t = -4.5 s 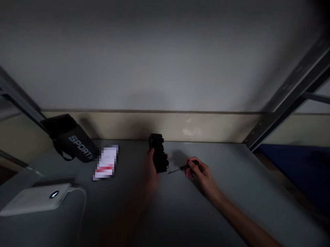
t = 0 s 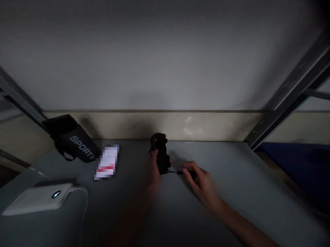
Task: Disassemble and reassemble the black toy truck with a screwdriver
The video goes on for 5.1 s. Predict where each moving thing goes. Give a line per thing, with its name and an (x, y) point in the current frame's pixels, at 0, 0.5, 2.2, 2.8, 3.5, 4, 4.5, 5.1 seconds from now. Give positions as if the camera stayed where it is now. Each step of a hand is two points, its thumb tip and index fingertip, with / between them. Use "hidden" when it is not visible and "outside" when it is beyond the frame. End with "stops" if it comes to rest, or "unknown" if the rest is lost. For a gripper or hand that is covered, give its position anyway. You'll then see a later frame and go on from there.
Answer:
left hand: (158, 148)/(159, 149) (159, 149)/(153, 145) stops

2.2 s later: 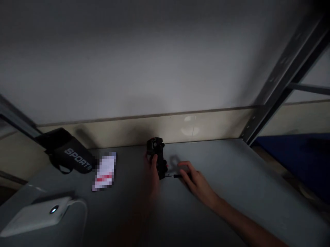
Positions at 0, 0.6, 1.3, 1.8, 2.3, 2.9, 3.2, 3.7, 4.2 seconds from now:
right hand: (181, 172)/(178, 169) (181, 173)/(179, 170) (180, 175)/(179, 170) (180, 176)/(180, 171) (180, 176)/(178, 172) (180, 174)/(177, 175) (178, 178)/(176, 175) (179, 176)/(177, 172) (180, 175)/(177, 172)

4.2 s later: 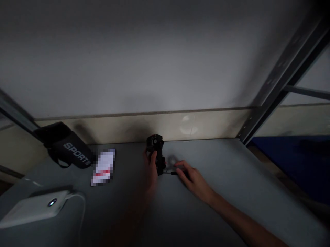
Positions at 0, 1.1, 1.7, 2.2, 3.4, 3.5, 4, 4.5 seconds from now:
black-handled screwdriver: (176, 174) (175, 173) (176, 174) (175, 174) (178, 176) (178, 175) (186, 163) (190, 165)
tiny screw: hidden hidden hidden hidden (166, 170) (166, 170) (169, 161) (177, 167)
left hand: (155, 150)/(150, 147) (156, 151)/(150, 146) (155, 152)/(147, 145) (154, 153)/(146, 144) (148, 150)/(146, 148) (148, 150)/(146, 148) (156, 150)/(156, 148) (153, 150)/(157, 149)
right hand: (177, 171)/(175, 168) (178, 171)/(175, 171) (175, 175)/(179, 177) (176, 173)/(177, 177) (178, 177)/(174, 179) (178, 177)/(175, 178) (188, 159)/(186, 165) (191, 161)/(192, 167)

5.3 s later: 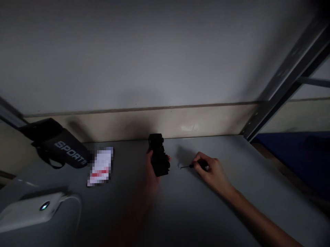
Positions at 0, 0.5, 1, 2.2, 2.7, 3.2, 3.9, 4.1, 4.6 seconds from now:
black toy truck: (159, 154) (167, 158) (170, 160) (170, 161) (172, 163) (172, 163) (171, 160) stops
black-handled screwdriver: (194, 165) (196, 155) (195, 156) (195, 155) (195, 156) (195, 157) stops
tiny screw: (180, 168) (178, 151) (178, 151) (178, 152) (178, 151) (177, 152) hidden hidden hidden
left hand: (154, 150)/(158, 148) (163, 151)/(165, 148) (167, 153)/(165, 147) (166, 153)/(173, 153) (169, 155)/(175, 157) (169, 154)/(175, 157) unknown
right hand: (194, 164)/(194, 167) (199, 155)/(197, 157) (198, 156)/(196, 157) (198, 156)/(196, 158) (198, 158)/(196, 158) (197, 159)/(195, 159) (198, 160)/(195, 162) (196, 155)/(195, 159) (194, 157)/(195, 161)

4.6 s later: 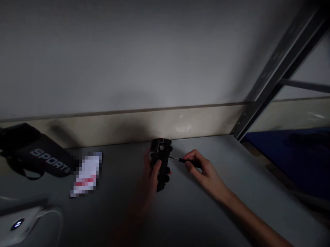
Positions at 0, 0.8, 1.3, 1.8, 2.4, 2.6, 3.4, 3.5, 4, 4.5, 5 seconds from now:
black toy truck: (161, 163) (159, 162) (159, 162) (159, 161) (160, 161) (158, 160) (157, 160) (158, 159) (159, 156) stops
right hand: (185, 161)/(186, 164) (187, 157)/(185, 155) (186, 156)/(184, 156) (187, 156)/(182, 158) (186, 155)/(182, 159) (183, 157)/(182, 157) (181, 163)/(181, 163) (182, 160)/(183, 166) (180, 162)/(178, 172) unknown

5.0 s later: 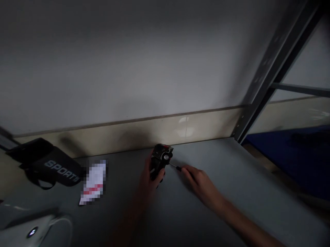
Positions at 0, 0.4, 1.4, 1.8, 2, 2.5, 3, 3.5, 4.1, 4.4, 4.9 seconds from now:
black toy truck: (160, 161) (162, 162) (161, 162) (147, 159) (143, 159) (146, 161) (146, 160) (162, 167) (168, 173) stops
black-handled screwdriver: (181, 169) (183, 172) (182, 172) (183, 169) (178, 173) (173, 185) (174, 183) (184, 170) stops
tiny screw: hidden hidden hidden (162, 176) (162, 176) (162, 176) (161, 175) (168, 164) (167, 162) stops
left hand: (164, 168)/(155, 152) (165, 169)/(155, 152) (163, 170)/(155, 152) (152, 158)/(141, 149) (144, 156)/(139, 151) (148, 157)/(143, 151) (147, 157)/(144, 153) (159, 163)/(163, 160) (165, 168)/(169, 163) stops
right hand: (182, 168)/(180, 179) (182, 168)/(179, 183) (180, 171)/(181, 185) (184, 166)/(178, 177) (178, 175)/(173, 170) (172, 189)/(166, 187) (174, 187)/(167, 183) (185, 172)/(180, 170) stops

